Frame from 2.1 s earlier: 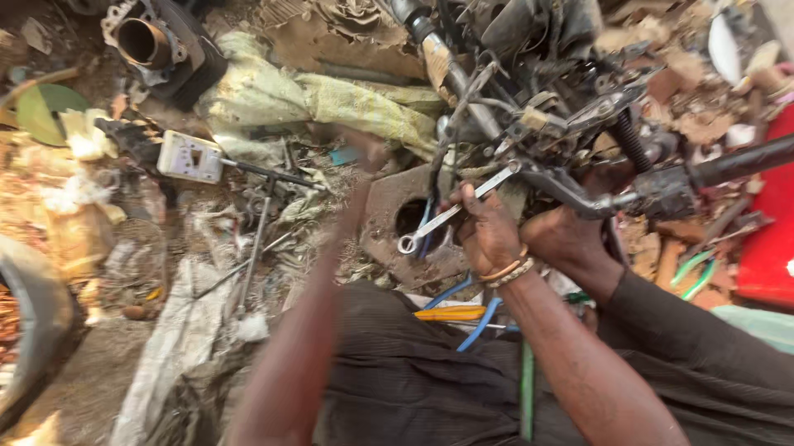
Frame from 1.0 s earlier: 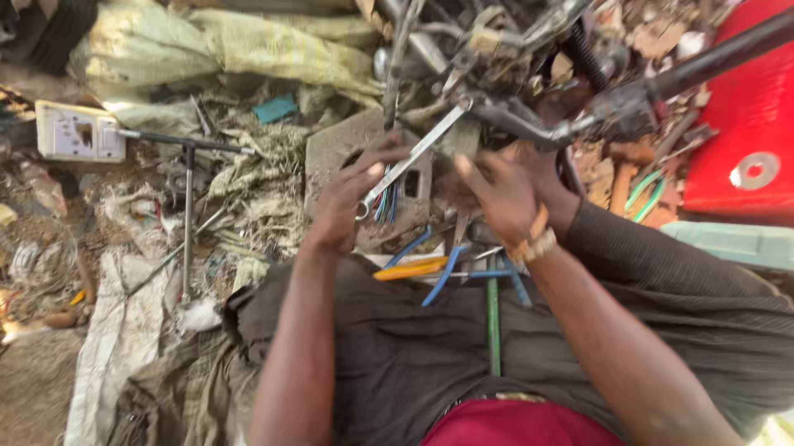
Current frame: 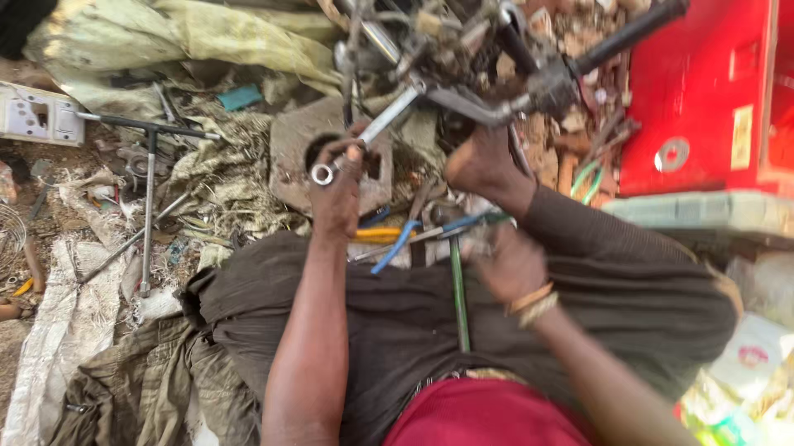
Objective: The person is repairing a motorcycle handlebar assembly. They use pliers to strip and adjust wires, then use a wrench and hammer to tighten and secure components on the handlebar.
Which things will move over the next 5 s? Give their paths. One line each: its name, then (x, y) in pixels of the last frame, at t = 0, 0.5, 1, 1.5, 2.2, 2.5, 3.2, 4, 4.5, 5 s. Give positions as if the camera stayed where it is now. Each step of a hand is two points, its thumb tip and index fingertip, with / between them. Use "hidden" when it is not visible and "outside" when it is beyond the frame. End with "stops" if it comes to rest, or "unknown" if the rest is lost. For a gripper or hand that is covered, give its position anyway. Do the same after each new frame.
silver ring wrench: (371, 129) (373, 127) (377, 132) (377, 128) (391, 116) (394, 125) (452, 84) (379, 111) (380, 126) (370, 127)
green-handled hammer: (458, 285) (527, 308) (510, 298) (489, 173) outside outside outside outside outside outside
blue T-handle socket wrench: (449, 228) (466, 248) (460, 305) (445, 253) stops
left hand: (363, 155)/(362, 145) (372, 139)/(373, 123) (370, 129)/(385, 122) (374, 121)/(388, 109) (385, 119)/(398, 106) (393, 115)/(410, 111) (455, 124)/(452, 118) (405, 89)/(393, 108) (401, 104)/(393, 119) (397, 104)/(385, 122)
right hand: (466, 251)/(497, 230) (487, 282)/(487, 293) (507, 315)/(510, 326) (497, 194)/(476, 154) (432, 138)/(432, 130) outside outside outside (381, 11)/outside outside

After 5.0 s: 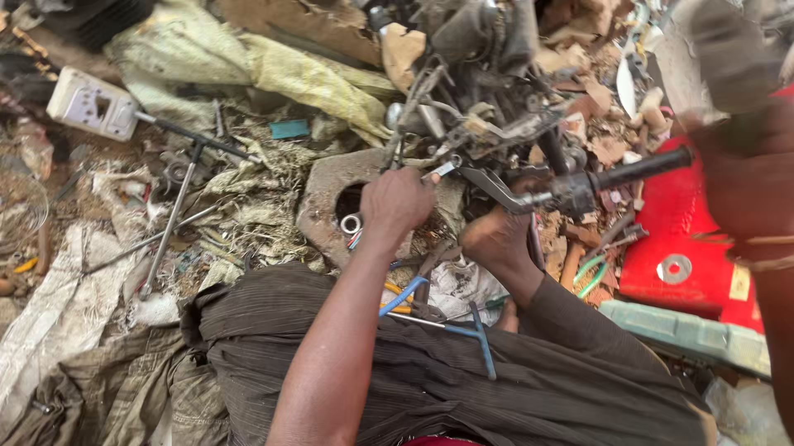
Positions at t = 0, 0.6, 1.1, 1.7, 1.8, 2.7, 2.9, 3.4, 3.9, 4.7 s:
silver ring wrench: (402, 193) (402, 192) (406, 189) (399, 177) (396, 175) (393, 168) (394, 168) (381, 193) (380, 197) (386, 199)
green-handled hammer: (738, 99) (712, 143) (691, 153) (687, 130) (686, 131) (671, 128) (670, 122) (661, 131) (424, 155) (383, 106)
motorcycle handlebar assembly: (521, 188) (510, 189) (511, 185) (510, 181) (511, 182) (506, 182) (505, 176) (506, 178) (516, 183) (516, 183)
left hand: (431, 179)/(415, 191) (425, 180)/(411, 186) (423, 178)/(410, 208) (407, 171)/(408, 197) (403, 171)/(400, 197) (409, 168)/(391, 188) (409, 168)/(395, 191) (405, 175)/(396, 181) (415, 176)/(407, 175) (430, 181)/(413, 179)
right hand: (684, 145)/(698, 137) (667, 148)/(673, 137) (666, 163)/(672, 151) (667, 149)/(671, 137) (666, 147)/(669, 137) (653, 147)/(657, 138) (652, 149)/(656, 136) (652, 142)/(656, 130) (394, 179)/(389, 156) (348, 149)/(346, 148)

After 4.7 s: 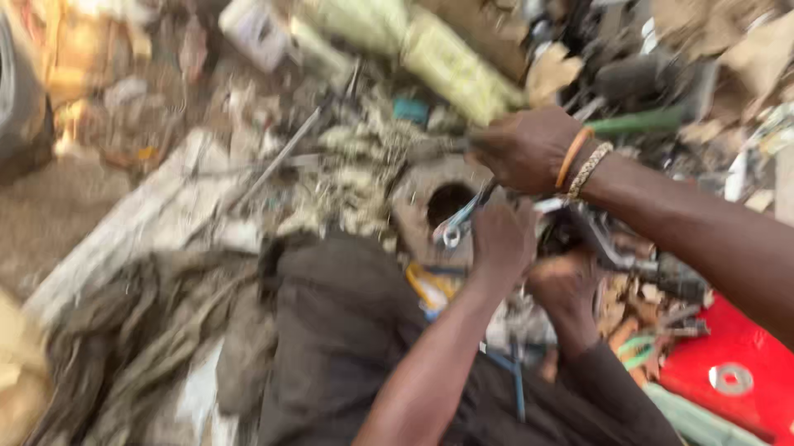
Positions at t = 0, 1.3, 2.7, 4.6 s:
silver ring wrench: (494, 217) (507, 224) (511, 230) (507, 180)
green-handled hammer: (558, 134) (598, 295) (502, 382) (502, 382)
motorcycle handlebar assembly: (614, 248) (614, 248) (623, 263) hidden
left hand: (545, 216)/(528, 208) (486, 239)/(480, 239) (497, 243)/(484, 257) (487, 166)/(471, 168)
right hand: (492, 159)/(485, 157) (592, 307)/(584, 295) outside/(773, 290) unknown

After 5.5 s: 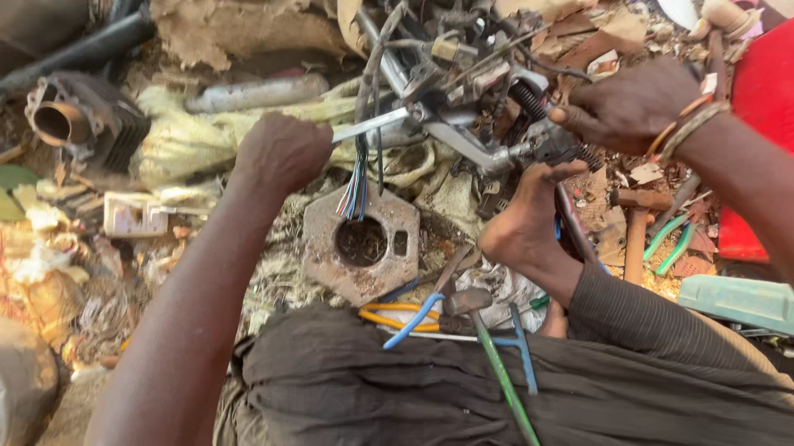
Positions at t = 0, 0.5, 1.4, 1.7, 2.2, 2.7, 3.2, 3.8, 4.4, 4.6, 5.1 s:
silver ring wrench: (347, 131) (314, 235) (308, 166) (438, 206) (529, 219) (542, 148) (543, 147) (524, 174) (531, 160) (522, 148) (503, 167)
motorcycle handlebar assembly: (499, 142) (500, 151) (512, 151) (501, 155) stops
left hand: (317, 138)/(299, 154) (272, 254)/(256, 262) (323, 209)/(340, 205) (430, 240)/(426, 246) (440, 235)/(432, 250) (422, 229)/(431, 225) (430, 232)/(433, 240) (435, 235)/(430, 244) (437, 238)/(433, 244) (440, 240)/(432, 247) (425, 236)/(419, 237)
right hand: (492, 198)/(503, 181) (490, 213)/(499, 187) (579, 186)/(594, 136) (458, 239)/(471, 209) (521, 227)/(534, 206) (546, 170)/(540, 143) (525, 161)/(526, 144) (514, 193)/(514, 169) (525, 183)/(519, 157) (514, 184)/(510, 150) (511, 196)/(488, 154)

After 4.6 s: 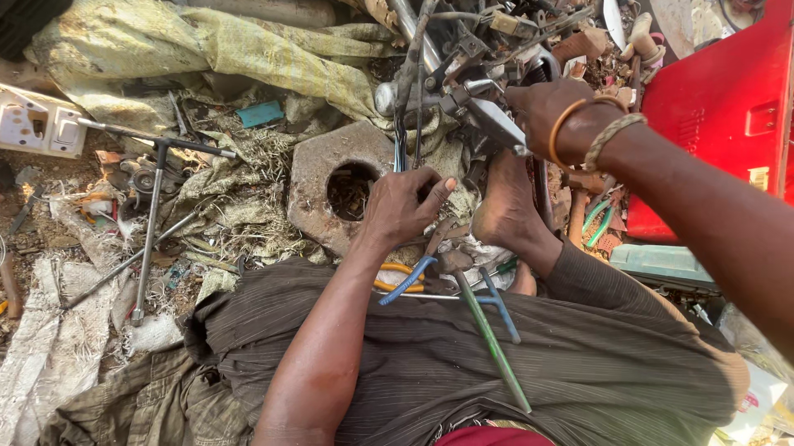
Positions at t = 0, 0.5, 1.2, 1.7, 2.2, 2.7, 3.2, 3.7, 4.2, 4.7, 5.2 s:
silver ring wrench: (533, 105) (519, 120) (497, 134) (494, 137) (504, 127) (504, 133) (508, 135) (499, 128) (495, 140) (507, 144) (504, 143)
green-handled hammer: (485, 328) (485, 328) (485, 328) (477, 325) (550, 330) (709, 227) (623, 232) (621, 178) (676, 222) (685, 243) (695, 244)
left hand: (454, 184)/(436, 195) (440, 180)/(429, 182) (530, 134)/(507, 139) (532, 116)/(512, 130) (541, 103)/(519, 129) (536, 110)/(513, 134) (560, 126)/(534, 143) (545, 118)/(534, 126) (531, 140)/(511, 153) (528, 147)/(523, 151) (544, 151)/(531, 147)
right hand: (524, 138)/(517, 108) (526, 146)/(502, 108) (574, 161)/(575, 150) (440, 298)/(452, 289) (524, 325)/(512, 305) (666, 232)/(656, 222) (618, 199)/(592, 198) (574, 169)/(587, 166) (628, 226)/(635, 197) (622, 218)/(624, 197) (650, 245)/(657, 225)

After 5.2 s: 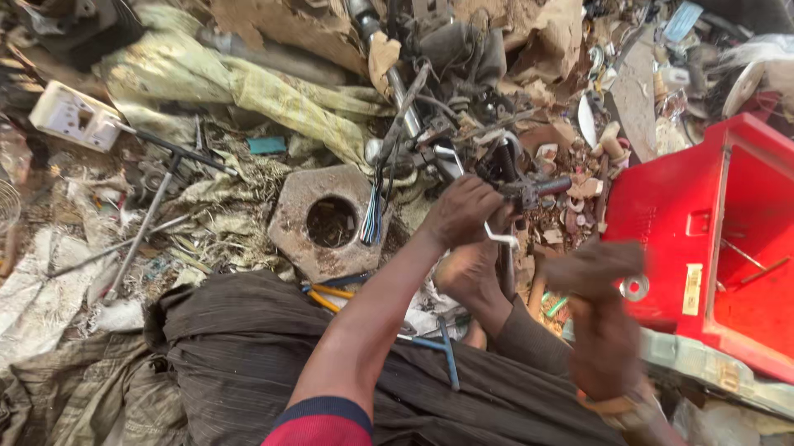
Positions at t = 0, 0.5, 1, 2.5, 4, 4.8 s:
green-handled hammer: (595, 291) (582, 287) (548, 263) (547, 330) (656, 255) (543, 261)
left hand: (506, 211)/(496, 205) (510, 212)/(497, 206) (503, 207)/(505, 190) (513, 206)/(497, 202) (492, 209)/(492, 198) (496, 212)/(491, 195)
right hand: (579, 302)/(586, 286) (547, 282)/(552, 275) (558, 275)/(567, 266) (550, 324)/(552, 302) (616, 279)/(616, 281) (554, 269)/(550, 270)

